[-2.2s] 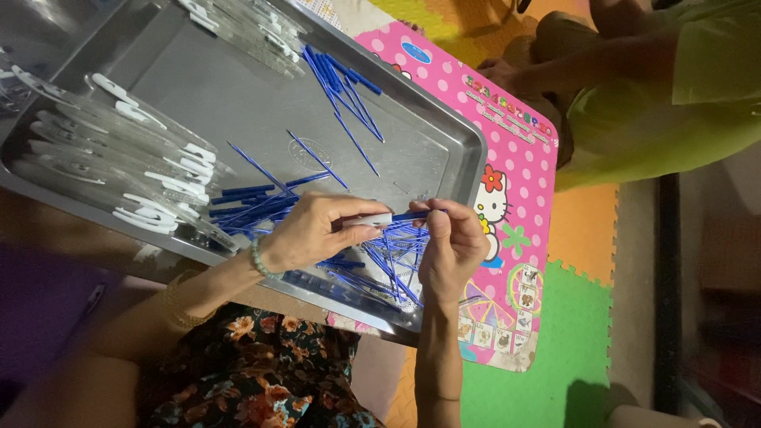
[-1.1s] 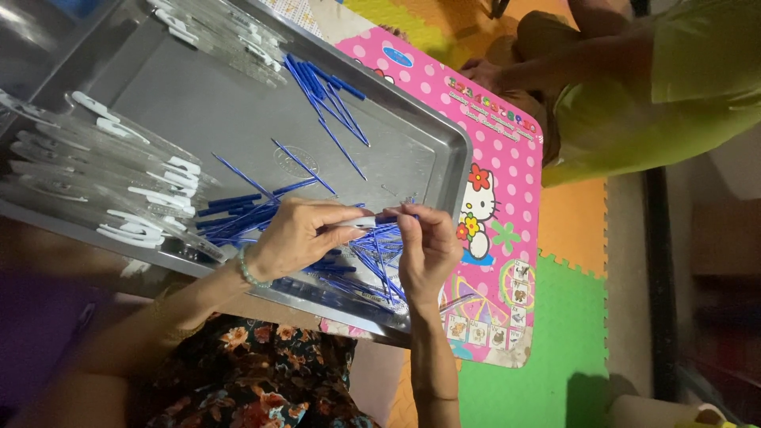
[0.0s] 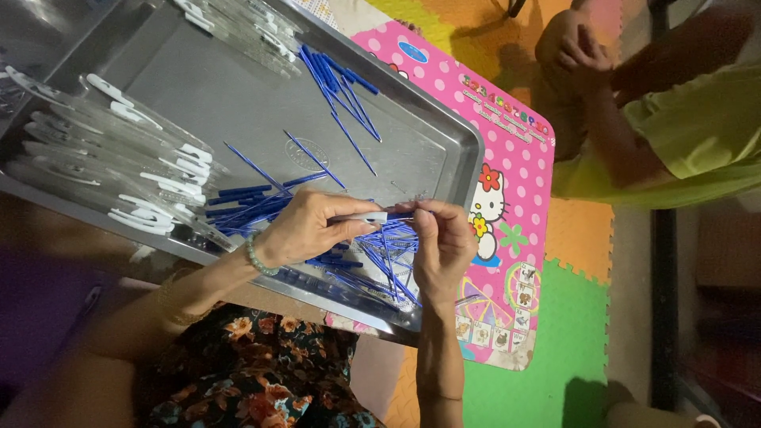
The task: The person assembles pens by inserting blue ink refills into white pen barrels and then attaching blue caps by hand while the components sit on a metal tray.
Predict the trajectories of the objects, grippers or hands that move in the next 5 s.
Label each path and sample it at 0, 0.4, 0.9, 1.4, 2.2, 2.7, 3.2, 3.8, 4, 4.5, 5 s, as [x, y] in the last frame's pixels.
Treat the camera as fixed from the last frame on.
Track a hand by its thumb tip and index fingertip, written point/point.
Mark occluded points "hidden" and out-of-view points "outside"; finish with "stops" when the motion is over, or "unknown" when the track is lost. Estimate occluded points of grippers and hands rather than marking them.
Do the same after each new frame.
clear pen barrel with white clip: [359, 218] [358, 218] [365, 217] [367, 219] [374, 219] [384, 217] [388, 215] [389, 209] [383, 206] [388, 210] [389, 215]
blue pen cap: [401, 215] [399, 215] [396, 215] [397, 217] hidden hidden hidden hidden [414, 201] [421, 206] [424, 209]
right hand: [423, 211]/[422, 203] [418, 211]/[415, 205] [402, 214]/[403, 210] [406, 211]/[399, 210] [405, 214]/[404, 212] [425, 212]/[418, 207] [427, 208]/[424, 213] [419, 210]/[423, 197] [418, 208]/[418, 195] [432, 208]/[425, 200] [434, 205]/[428, 205]

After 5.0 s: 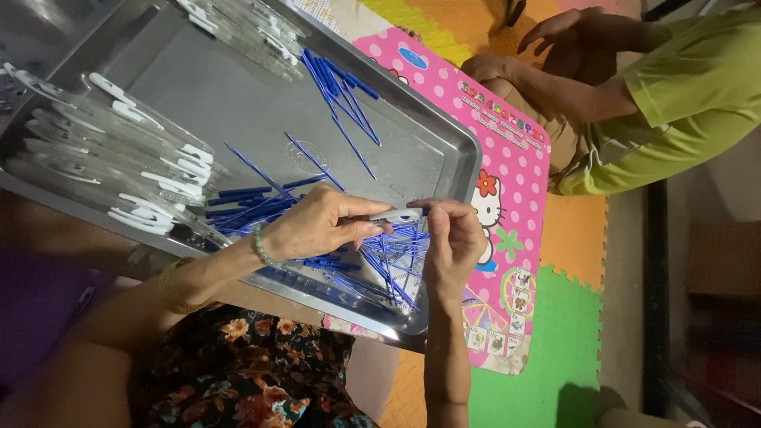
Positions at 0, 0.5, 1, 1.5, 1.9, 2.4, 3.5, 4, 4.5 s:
blue ink refill: [353, 147] [353, 147] [353, 147] [353, 147] [353, 147] [353, 147] [353, 147] [353, 147] [389, 149]
left hand: [379, 230]/[399, 211] [380, 230]/[400, 211] [381, 235]/[401, 215] [383, 235]/[402, 214] [381, 213]/[393, 222] [376, 214]/[385, 228] unknown
right hand: [435, 207]/[429, 208] [434, 221]/[424, 205] [440, 209]/[431, 217] [439, 221]/[428, 213] [443, 221]/[434, 202] [416, 219]/[409, 201] [451, 223]/[448, 212] [382, 164]/[388, 153] [409, 179]/[401, 182]

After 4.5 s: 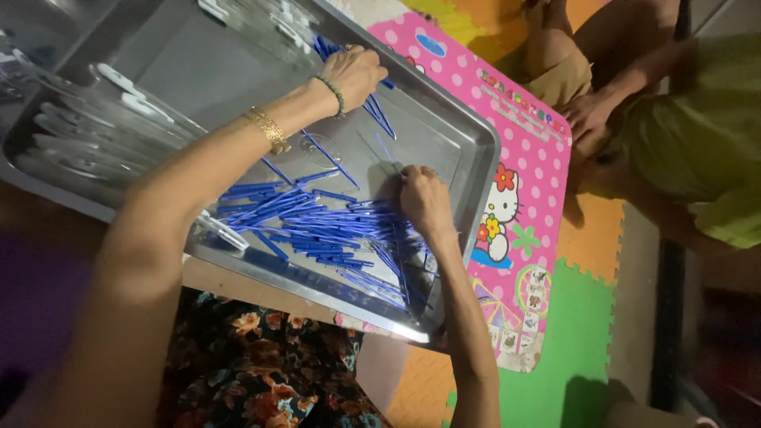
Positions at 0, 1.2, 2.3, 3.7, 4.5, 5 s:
blue ink refill: [388, 155] [430, 198] [356, 202] [358, 164] [386, 171] [387, 177]
left hand: [359, 79]/[369, 85] [377, 173]/[385, 155] [351, 218]/[363, 210] [350, 177]/[363, 163] [390, 185]/[401, 172] [392, 197]/[396, 166]
right hand: [412, 178]/[405, 180] [422, 220]/[421, 215] [432, 235]/[432, 226] [442, 196]/[444, 191] [401, 202]/[405, 196] [384, 207]/[395, 196]

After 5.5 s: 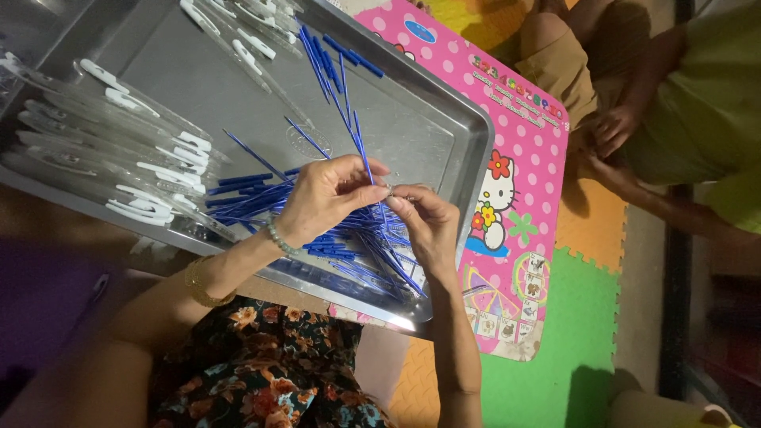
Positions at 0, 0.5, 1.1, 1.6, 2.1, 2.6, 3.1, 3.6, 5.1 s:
blue ink refill: [366, 166] [384, 191] [374, 189] [372, 187] [378, 190] [374, 187] [378, 188] [374, 185] [372, 157]
left hand: [385, 194]/[387, 175] [395, 203]/[399, 186] [387, 191]/[386, 185] [386, 193]/[386, 191] [391, 198]/[389, 194] [385, 193]/[385, 189] [388, 192]/[389, 192] [390, 190]/[391, 186] [379, 142]/[388, 131]
right hand: [386, 199]/[389, 192] [394, 202]/[415, 188] [388, 207]/[412, 182] [391, 202]/[411, 187] [400, 197]/[406, 189] [394, 194]/[394, 190] [389, 200]/[407, 184] [389, 199]/[396, 181] [400, 205]/[405, 198]

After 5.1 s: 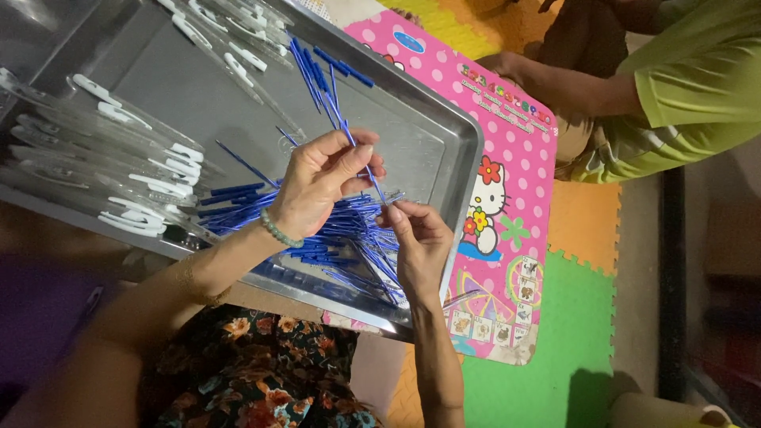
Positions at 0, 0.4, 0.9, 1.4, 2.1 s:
blue ink refill: [364, 163] [299, 148] [275, 119] [300, 128] [186, 94]
small metal spring: [386, 203] [325, 194] [343, 181] [347, 186] hidden
left hand: [370, 148]/[379, 138] [311, 149]/[319, 132] [284, 116]/[295, 94] [307, 130]/[324, 107] [199, 97]/[210, 73]
right hand: [393, 209]/[397, 203] [323, 191]/[327, 186] [342, 193]/[341, 183] [350, 199]/[349, 188] [278, 115]/[286, 114]

